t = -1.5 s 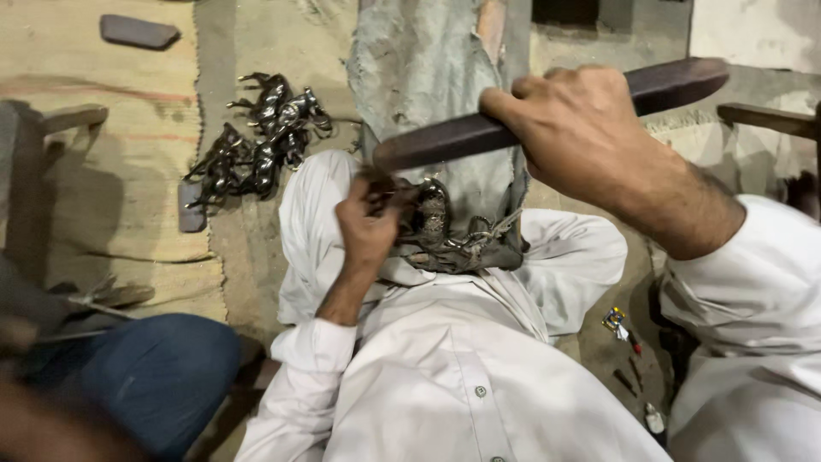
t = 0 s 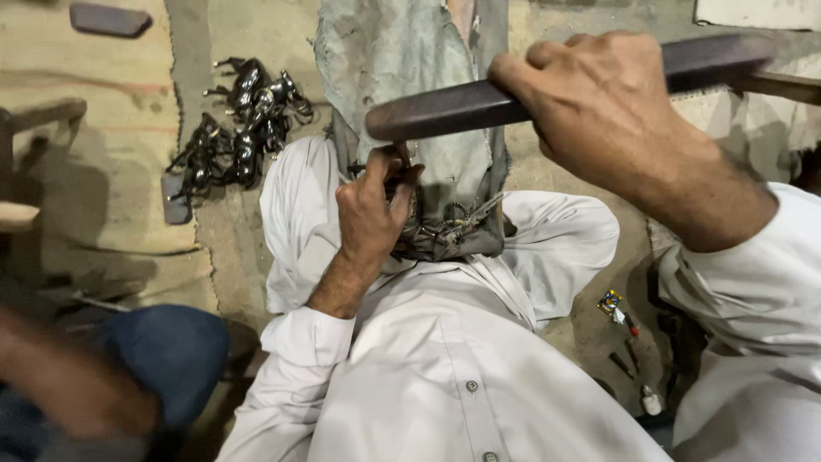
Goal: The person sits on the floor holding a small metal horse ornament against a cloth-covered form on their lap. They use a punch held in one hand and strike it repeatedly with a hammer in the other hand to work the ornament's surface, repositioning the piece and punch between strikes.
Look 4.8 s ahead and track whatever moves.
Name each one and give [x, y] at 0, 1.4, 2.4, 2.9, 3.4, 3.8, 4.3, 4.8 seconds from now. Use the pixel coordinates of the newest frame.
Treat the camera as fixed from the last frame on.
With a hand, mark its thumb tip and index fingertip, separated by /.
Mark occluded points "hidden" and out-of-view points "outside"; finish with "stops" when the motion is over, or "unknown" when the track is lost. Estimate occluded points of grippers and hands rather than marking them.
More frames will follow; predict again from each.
long dark wooden striking bar: [571, 87] [582, 137] [564, 95] [532, 82] [575, 112] [568, 120] [608, 106] [597, 89]
thin metal punch with red band: [403, 157] [448, 144] [403, 166] [407, 164] [374, 168] [410, 161] [429, 151] [436, 145]
left hand: [414, 170]/[397, 153] [441, 164]/[441, 141] [416, 173]/[402, 157] [425, 170]/[405, 159] [398, 163]/[380, 149] [423, 170]/[408, 146] [429, 168]/[427, 134] [441, 165]/[435, 135]
right hand: [537, 85]/[514, 71] [577, 149]/[576, 109] [542, 92]/[524, 80] [534, 83]/[514, 71] [555, 120]/[531, 98] [564, 122]/[547, 95] [592, 121]/[574, 88] [597, 122]/[595, 85]

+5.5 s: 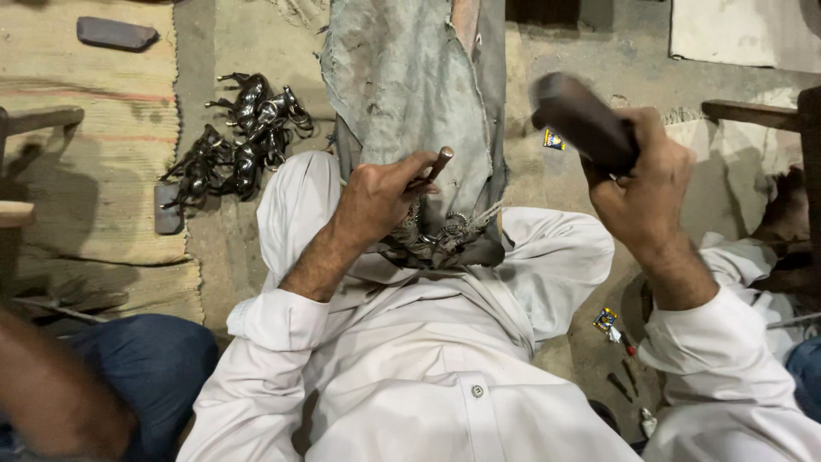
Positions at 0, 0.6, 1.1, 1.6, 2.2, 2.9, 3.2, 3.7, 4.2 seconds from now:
long dark wooden striking bar: [603, 135] [586, 172] [605, 184] [572, 199] [580, 131] [561, 102] [568, 118] [559, 159] [596, 148]
thin metal punch with red band: [431, 172] [444, 189] [455, 187] [411, 163] [411, 193] [380, 191] [366, 190] [404, 183] hidden
left hand: [434, 187]/[437, 158] [427, 193]/[448, 172] [435, 190]/[461, 178] [424, 180]/[422, 153] [418, 188]/[415, 173] [418, 190]/[396, 180] [398, 184]/[384, 174] [415, 194]/[408, 167] [420, 195]/[427, 181]
right hand: [587, 146]/[615, 125] [589, 178]/[587, 150] [588, 195]/[594, 167] [571, 214]/[563, 180] [555, 127]/[545, 112] [500, 108]/[487, 91] [541, 124]/[514, 107] [560, 177]/[545, 137] [572, 147]/[556, 127]

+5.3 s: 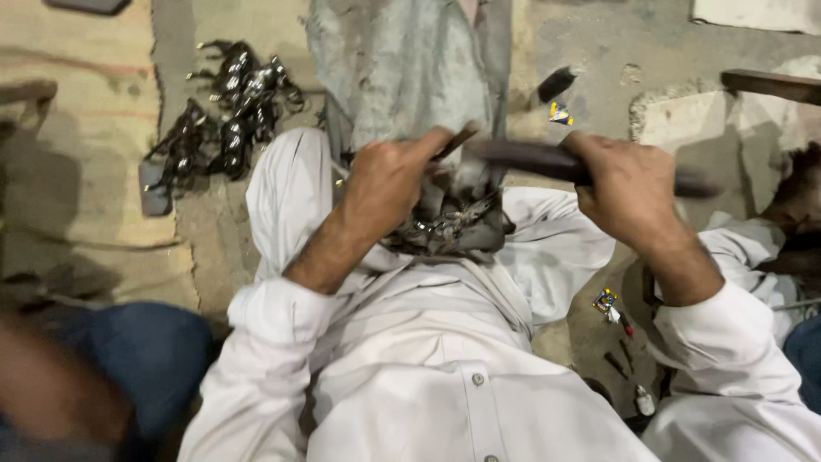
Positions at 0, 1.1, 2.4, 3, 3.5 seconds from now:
long dark wooden striking bar: [590, 168] [594, 107] [577, 135] [532, 257] hidden
thin metal punch with red band: [449, 146] hidden [349, 163] [330, 163] [343, 195]
dark metal horse ornament: [413, 221] [413, 221] [413, 221] [413, 221] [401, 190]
left hand: [440, 162]/[442, 140] [420, 187]/[403, 173] [377, 169]/[356, 151] [350, 174]/[332, 152] [362, 187]/[352, 168]
right hand: [579, 176]/[576, 142] [520, 111]/[513, 101] [558, 149]/[568, 121] [501, 240]/[512, 207] [460, 224]/[466, 209]

